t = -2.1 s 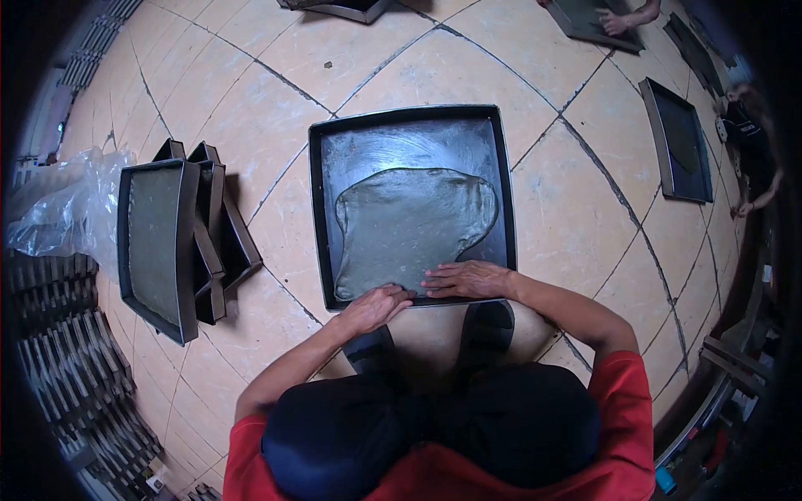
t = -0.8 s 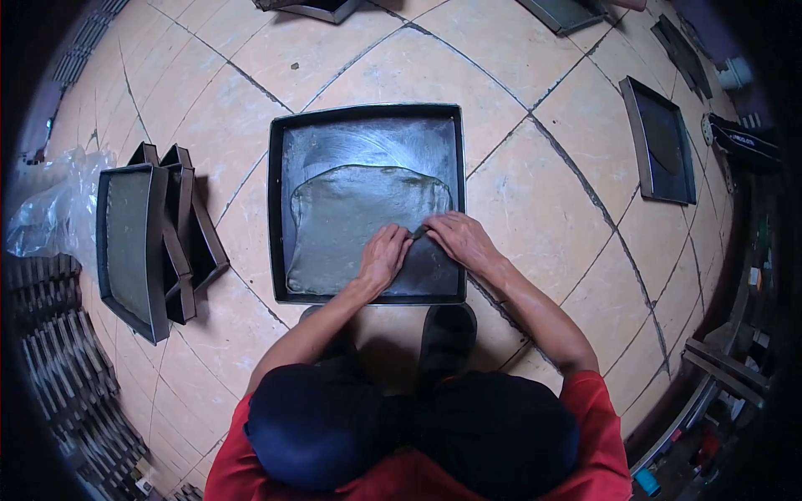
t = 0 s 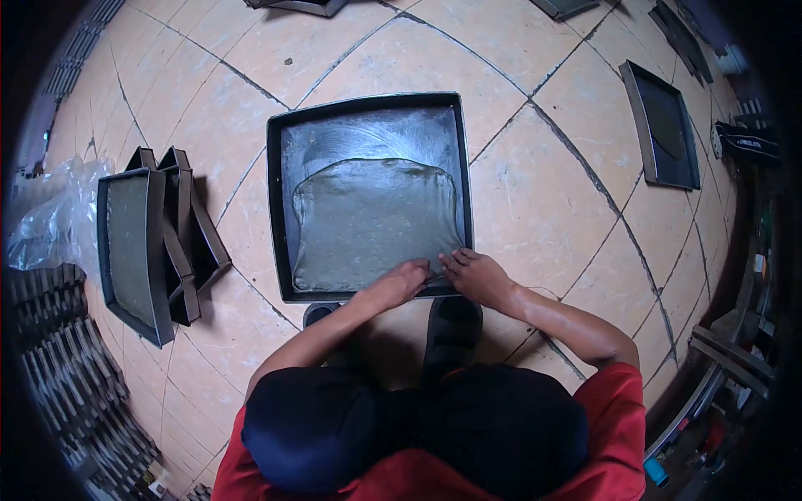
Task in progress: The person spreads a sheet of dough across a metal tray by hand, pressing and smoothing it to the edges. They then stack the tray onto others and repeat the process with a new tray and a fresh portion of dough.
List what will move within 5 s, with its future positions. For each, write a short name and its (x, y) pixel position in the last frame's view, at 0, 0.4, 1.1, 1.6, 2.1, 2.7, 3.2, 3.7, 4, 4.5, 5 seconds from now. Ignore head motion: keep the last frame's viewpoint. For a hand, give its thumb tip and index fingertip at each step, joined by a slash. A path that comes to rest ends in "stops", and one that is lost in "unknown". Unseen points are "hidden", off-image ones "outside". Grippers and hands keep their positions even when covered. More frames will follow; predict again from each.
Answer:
square dark metal tray: (370, 197) (370, 197) (370, 197) (370, 170) (352, 199) (357, 201) (357, 201) (357, 201) (357, 201) (357, 187) (384, 138)
grey-green dough sheet: (375, 225) (375, 225) (372, 226) (387, 193) (381, 192) (387, 192) (384, 198) (385, 197) (383, 197) (388, 184) (360, 123)
left hand: (425, 290)/(431, 281) (413, 281)/(417, 273) (374, 302)/(373, 292) (290, 208)/(287, 199) (355, 295)/(354, 288) (389, 283)/(393, 276) (404, 283)/(401, 275) (426, 294)/(425, 285) (404, 304)/(403, 288) (367, 258)/(366, 247) (394, 308)/(404, 289)
right hand: (459, 281)/(449, 270) (446, 280)/(433, 272) (418, 302)/(415, 291) (458, 226)/(450, 226) (425, 295)/(418, 286) (408, 279)/(405, 267) (440, 281)/(433, 267) (441, 300)/(445, 290) (419, 306)/(424, 291) (437, 277)/(429, 270) (405, 243)/(405, 223)

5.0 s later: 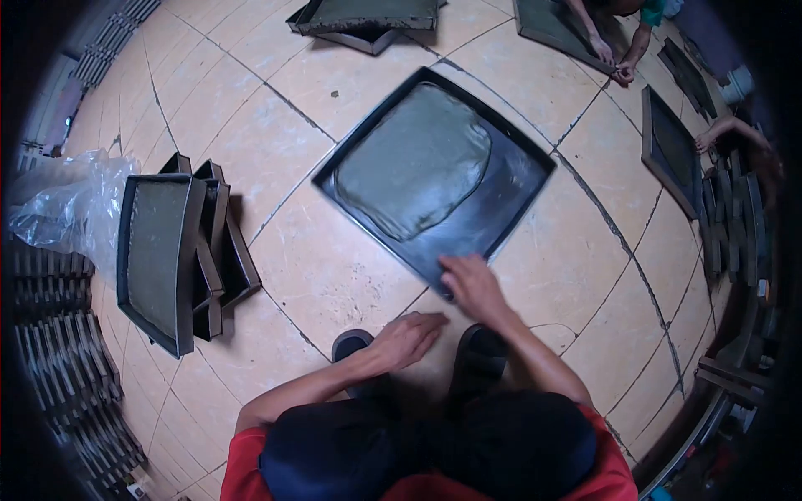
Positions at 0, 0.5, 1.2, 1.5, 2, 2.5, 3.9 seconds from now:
square dark metal tray: (434, 179) (443, 237) (443, 237) (443, 237) (443, 237) (443, 237) (420, 205)
grey-green dough sheet: (411, 163) (418, 235) (417, 236) (417, 236) (419, 236) (418, 236) (410, 180)
left hand: (433, 338)/(443, 321) (394, 331)/(394, 322) (368, 331)/(366, 328) (368, 333)/(365, 322) (417, 316)/(418, 308) (407, 335)/(404, 329) (388, 320)/(385, 297)
right hand: (446, 278)/(446, 260) (446, 320)/(448, 312) (402, 328)/(394, 322) (384, 321)/(368, 315) (436, 320)/(436, 311) (449, 325)/(431, 321) (450, 297)/(450, 291)

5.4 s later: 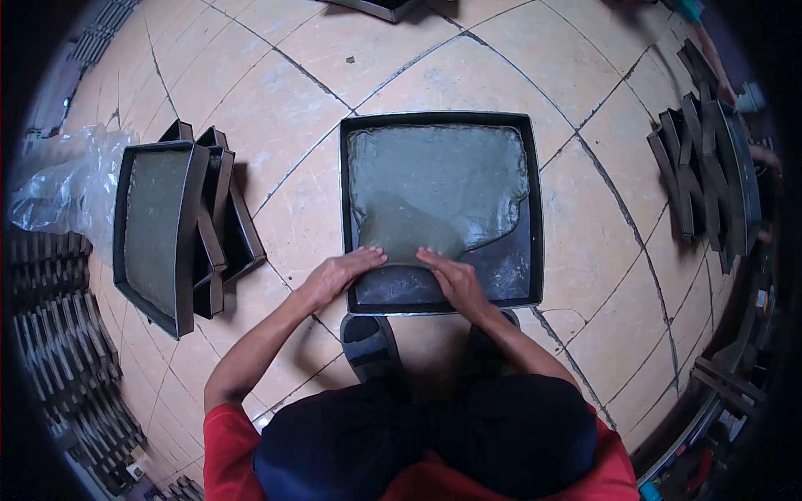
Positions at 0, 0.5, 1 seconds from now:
left hand: (366, 274)/(383, 256) (361, 313)/(367, 302) (351, 316)/(358, 300)
right hand: (434, 272)/(420, 251) (415, 304)/(396, 302) (373, 296)/(354, 285)

